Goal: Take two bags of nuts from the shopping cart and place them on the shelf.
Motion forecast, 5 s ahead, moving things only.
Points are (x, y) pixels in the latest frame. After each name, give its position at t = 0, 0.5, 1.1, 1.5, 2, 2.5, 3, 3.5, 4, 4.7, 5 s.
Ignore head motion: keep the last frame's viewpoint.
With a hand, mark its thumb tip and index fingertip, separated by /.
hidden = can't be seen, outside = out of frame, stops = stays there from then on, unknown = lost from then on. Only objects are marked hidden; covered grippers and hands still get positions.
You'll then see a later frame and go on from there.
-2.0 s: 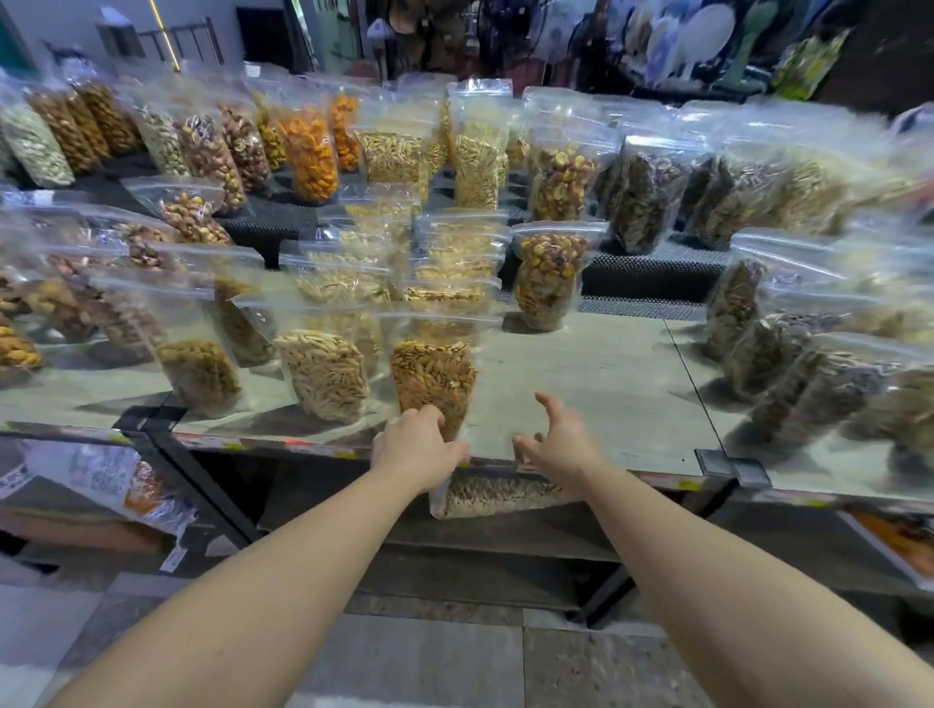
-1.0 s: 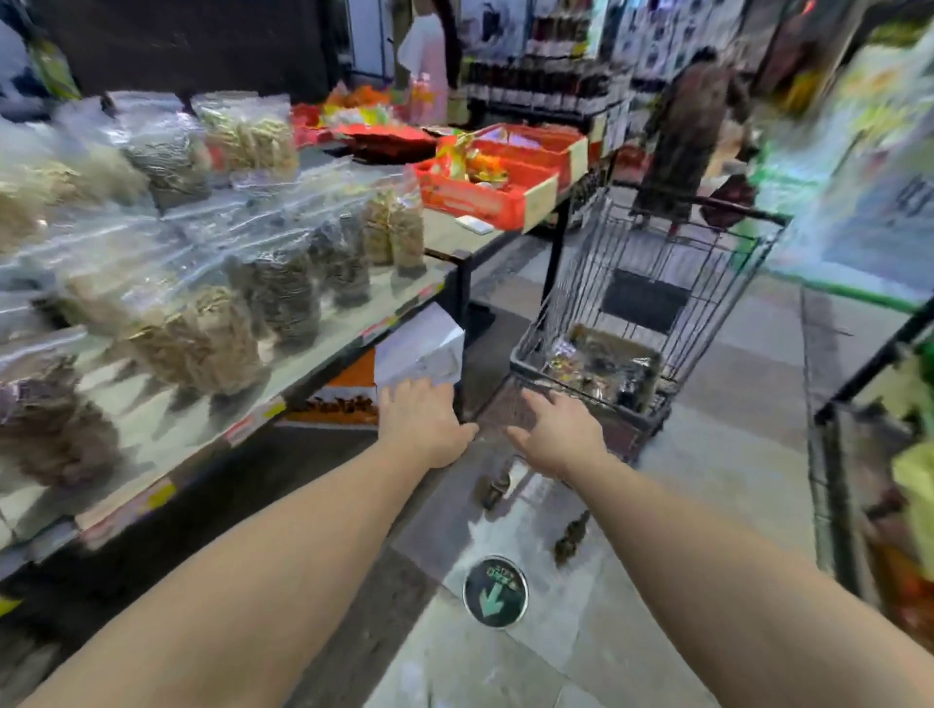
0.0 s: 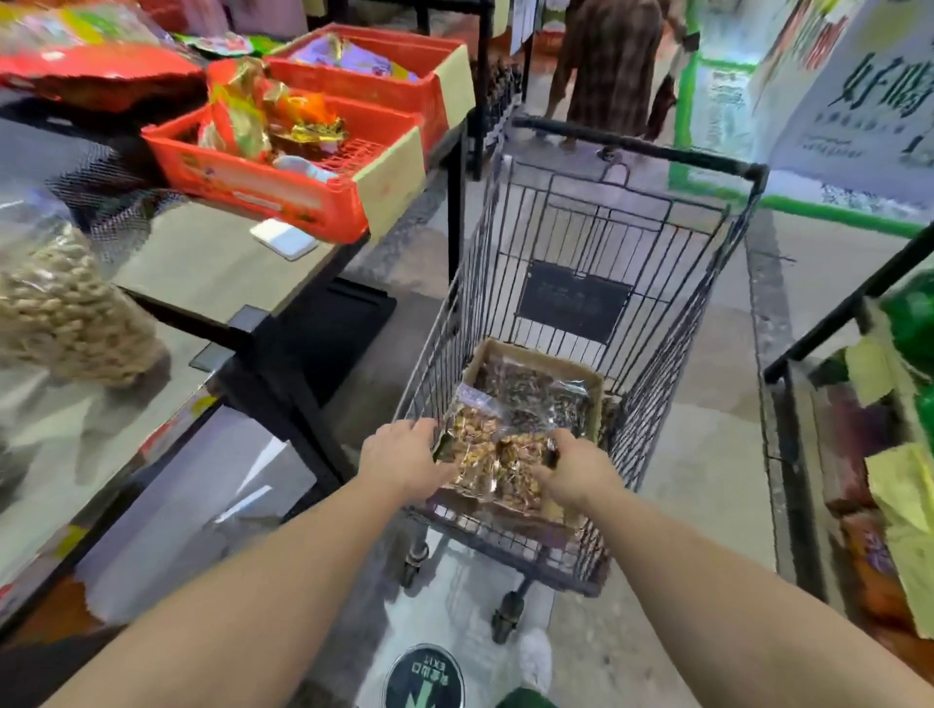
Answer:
clear bag of golden-brown nuts: (471, 438) (471, 438) (473, 429) (481, 421) (462, 422) (464, 429) (472, 421) (446, 394) outside hidden hidden
clear bag of golden-brown nuts: (521, 467) (521, 467) (521, 467) (521, 467) (522, 469) (522, 474) (542, 462) (534, 398) (93, 667) hidden hidden
left hand: (460, 458)/(432, 423) (476, 440)/(449, 415) (464, 452)/(444, 433) (479, 442)/(450, 428) (478, 439)/(456, 447) (475, 441)/(450, 447) (485, 435)/(467, 442) (458, 426)/(450, 415) outside unknown
right hand: (531, 462)/(550, 429) (510, 439)/(525, 417) (466, 447)/(491, 455) (476, 442)/(493, 441) (533, 448)/(551, 448) (511, 471)/(542, 472) (532, 454)/(542, 466) (524, 415)/(537, 404) outside/(130, 659) unknown

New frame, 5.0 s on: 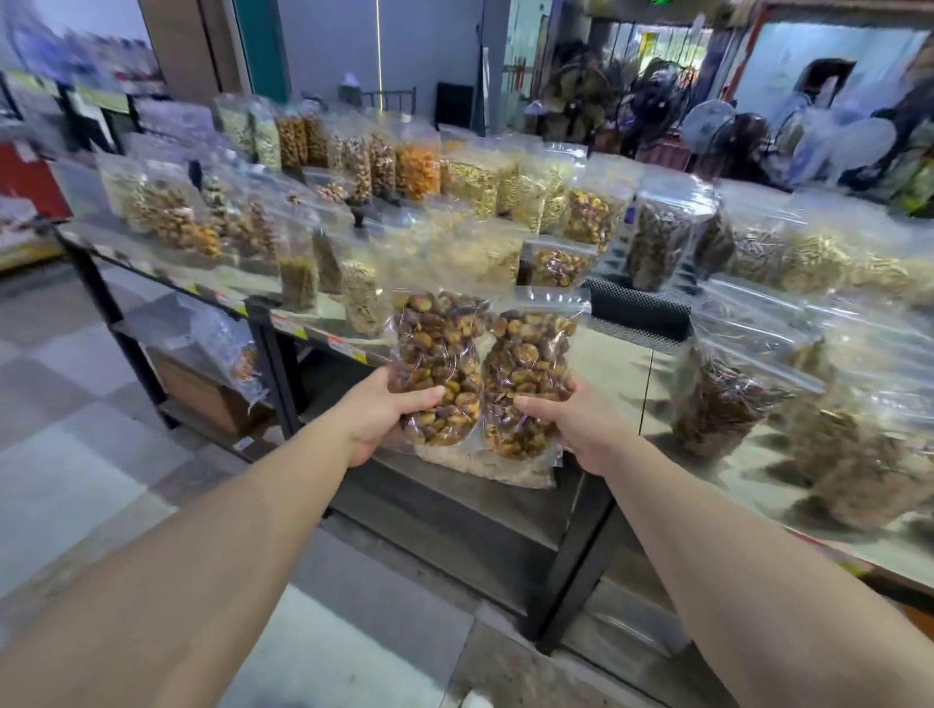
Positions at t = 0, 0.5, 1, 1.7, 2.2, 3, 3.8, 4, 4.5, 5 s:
clear bag of golden-brown nuts: (439, 362) (492, 312) (502, 315) (508, 324) (505, 325) (533, 320) (533, 305) stops
clear bag of golden-brown nuts: (527, 374) (571, 309) (557, 292) (548, 286) (550, 278) (547, 263) stops
left hand: (449, 393)/(429, 368) (502, 338)/(475, 333) (504, 340)/(485, 338) (505, 351)/(491, 348) (503, 352)/(487, 348) (529, 354)/(514, 339) (507, 361)/(500, 339) (509, 366)/(498, 342) (512, 373)/(506, 342) (637, 465)/(628, 430)
right hand: (507, 402)/(525, 376) (560, 337)/(573, 320) (546, 326)/(559, 310) (541, 330)/(552, 314) (539, 325)/(552, 308) (539, 367)/(527, 354) (524, 338)/(537, 324) (524, 339)/(541, 324) (537, 349)/(571, 328) (651, 479)/(697, 467)

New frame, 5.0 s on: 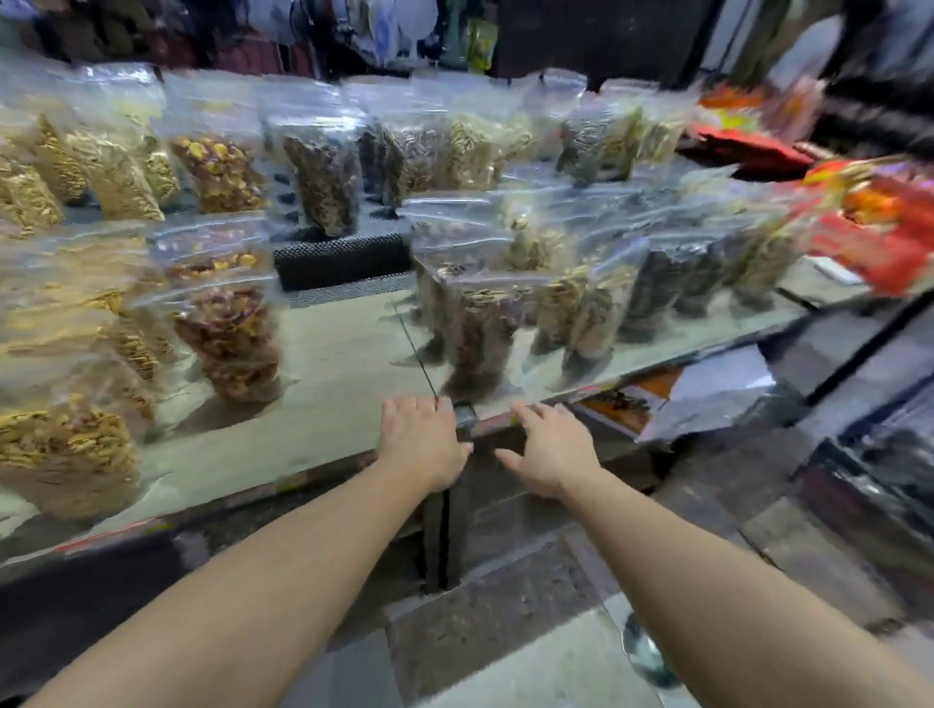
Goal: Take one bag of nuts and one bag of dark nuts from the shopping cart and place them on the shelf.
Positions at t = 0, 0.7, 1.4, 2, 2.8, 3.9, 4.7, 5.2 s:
clear bag of golden-brown nuts with white sticker: hidden (883, 503) (883, 503) (883, 503) (883, 503) (883, 483) (872, 481) (925, 476)
left hand: (474, 441)/(441, 407) outside outside outside (891, 485)/(871, 468) (926, 482)/(887, 474) (906, 481)/(879, 477) outside/(926, 468)
right hand: (492, 445)/(513, 400) outside outside outside (875, 501)/(883, 523) outside outside outside

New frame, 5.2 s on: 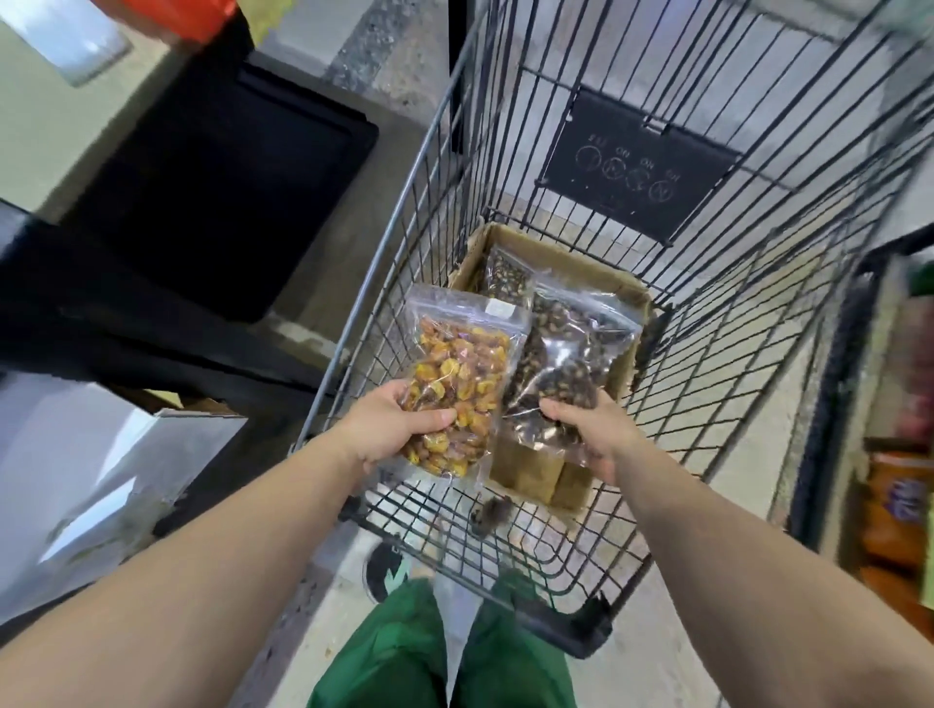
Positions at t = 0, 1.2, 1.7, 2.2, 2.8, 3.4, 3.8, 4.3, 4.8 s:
clear bag of dark nuts: (566, 365) outside hidden hidden hidden hidden hidden hidden hidden
right hand: (535, 411)/(551, 393) outside unknown

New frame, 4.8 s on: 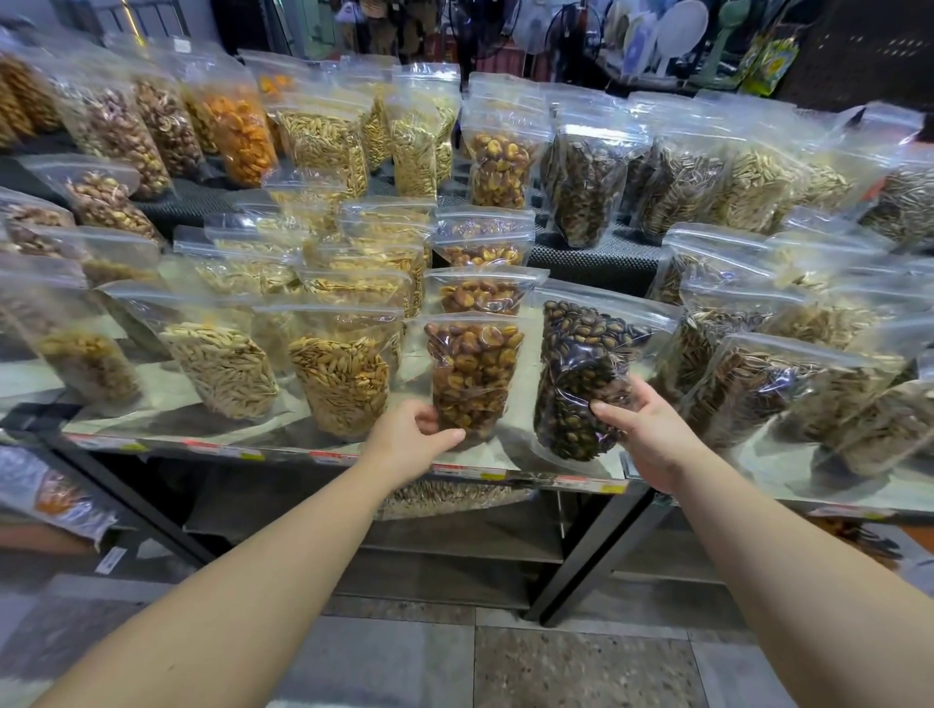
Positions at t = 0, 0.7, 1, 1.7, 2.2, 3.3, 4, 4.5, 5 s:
clear bag of dark nuts: (588, 374) (610, 365) (596, 326) (586, 269) stops
left hand: (465, 431)/(436, 408) (568, 431)/(537, 390) (572, 459)/(558, 424) (559, 482)/(544, 454) (558, 477)/(545, 447) (560, 477)/(547, 448) (558, 480)/(547, 455) (564, 470)/(556, 432) (727, 507)/(697, 461)
right hand: (588, 408)/(590, 376) (600, 403)/(623, 376) (588, 365)/(602, 345) (569, 304)/(597, 289) (569, 302)/(605, 291) (499, 352)/(511, 312) (493, 360)/(497, 332) (574, 401)/(582, 371) (772, 530)/(787, 488)

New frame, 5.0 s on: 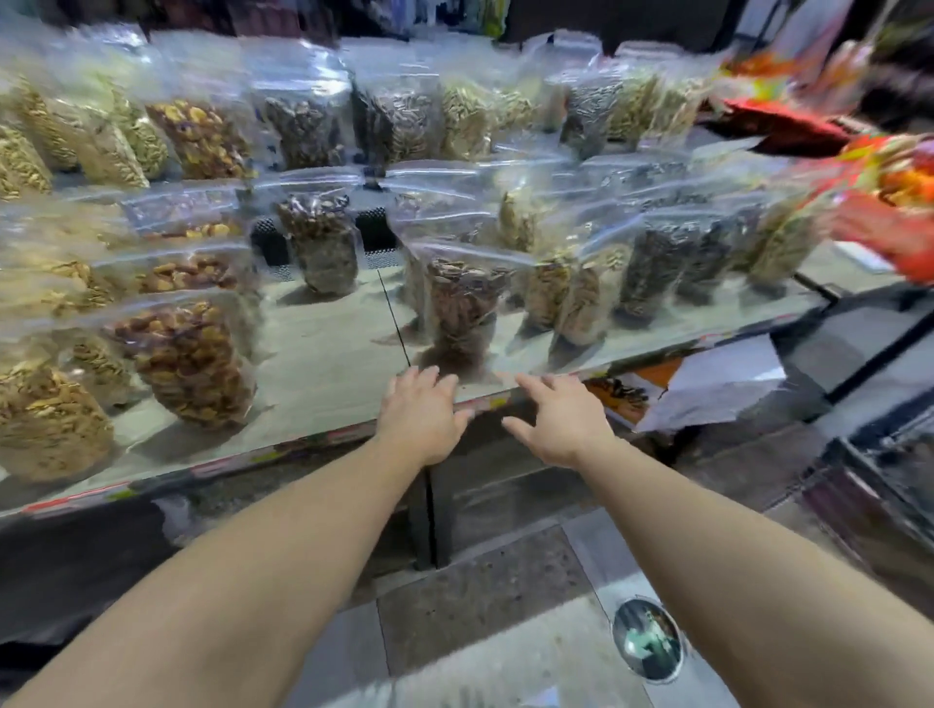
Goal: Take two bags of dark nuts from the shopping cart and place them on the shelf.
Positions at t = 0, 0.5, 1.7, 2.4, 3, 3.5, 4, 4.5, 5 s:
clear bag of dark nuts: hidden hidden (923, 491) (923, 491) (921, 489) (925, 497) outside outside (714, 328)
clear bag of dark nuts: hidden outside outside outside outside outside outside outside (780, 315)
left hand: (472, 406)/(452, 376) outside/(933, 434) outside outside outside/(888, 468) outside/(906, 497) outside outside (739, 369)/(711, 349)
right hand: (501, 412)/(517, 374) outside outside outside outside outside outside outside (806, 358)/(794, 333)

